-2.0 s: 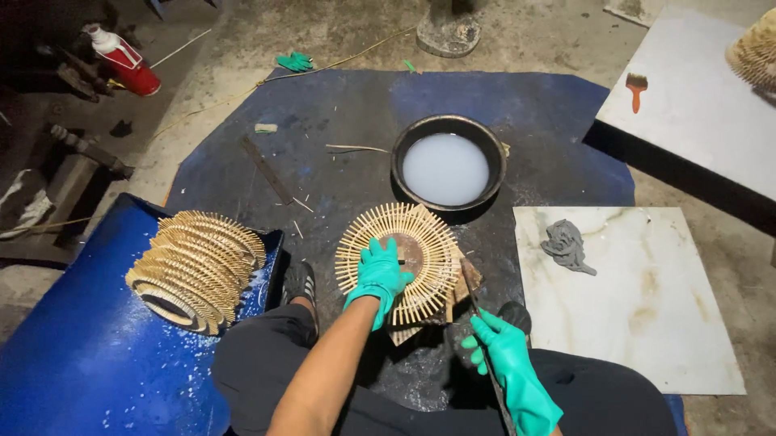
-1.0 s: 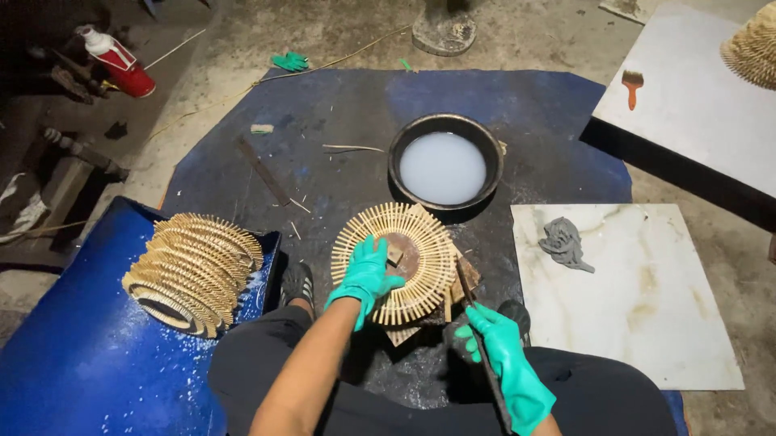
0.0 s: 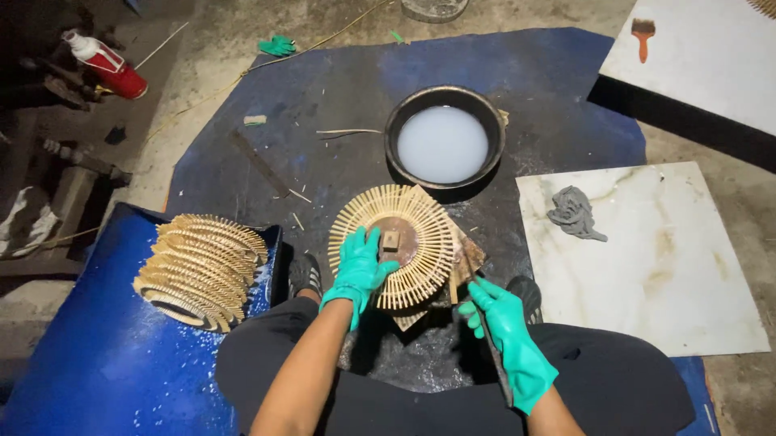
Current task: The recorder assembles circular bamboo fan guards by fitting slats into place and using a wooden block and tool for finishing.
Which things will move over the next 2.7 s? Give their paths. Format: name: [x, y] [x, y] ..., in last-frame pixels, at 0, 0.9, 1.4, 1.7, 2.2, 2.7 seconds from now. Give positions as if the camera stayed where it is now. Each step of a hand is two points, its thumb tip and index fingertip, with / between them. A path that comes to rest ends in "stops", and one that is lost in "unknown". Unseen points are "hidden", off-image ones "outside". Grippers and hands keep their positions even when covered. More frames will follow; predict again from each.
dark metal bar: [485, 327] [473, 221] [452, 187] [561, 178] [546, 179] [533, 180]
spoked bamboo ring: [392, 246] [387, 246] [382, 233] [398, 217] [560, 232] [664, 299]
left hand: [396, 267]/[373, 230] [354, 265]/[358, 261] [352, 265]/[353, 255] [355, 258]/[357, 246] [511, 240]/[517, 237] [622, 294]/[626, 287]
right hand: [472, 289]/[470, 282] [452, 235]/[453, 219] [418, 203]/[426, 196] [549, 184]/[547, 158] [537, 216]/[531, 200] [544, 213]/[540, 205]

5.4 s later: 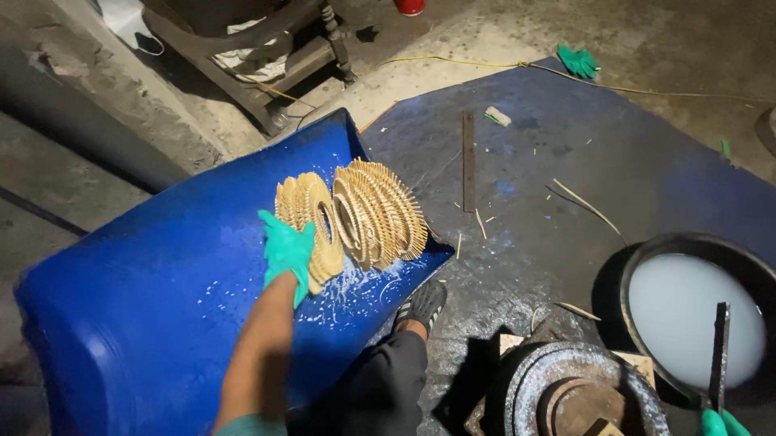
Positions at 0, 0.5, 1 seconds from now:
bunch of bamboo rings: [309, 233] [309, 232] [261, 300]
left hand: [311, 225]/[260, 208] [297, 227]/[263, 225] [228, 321]/[221, 316]

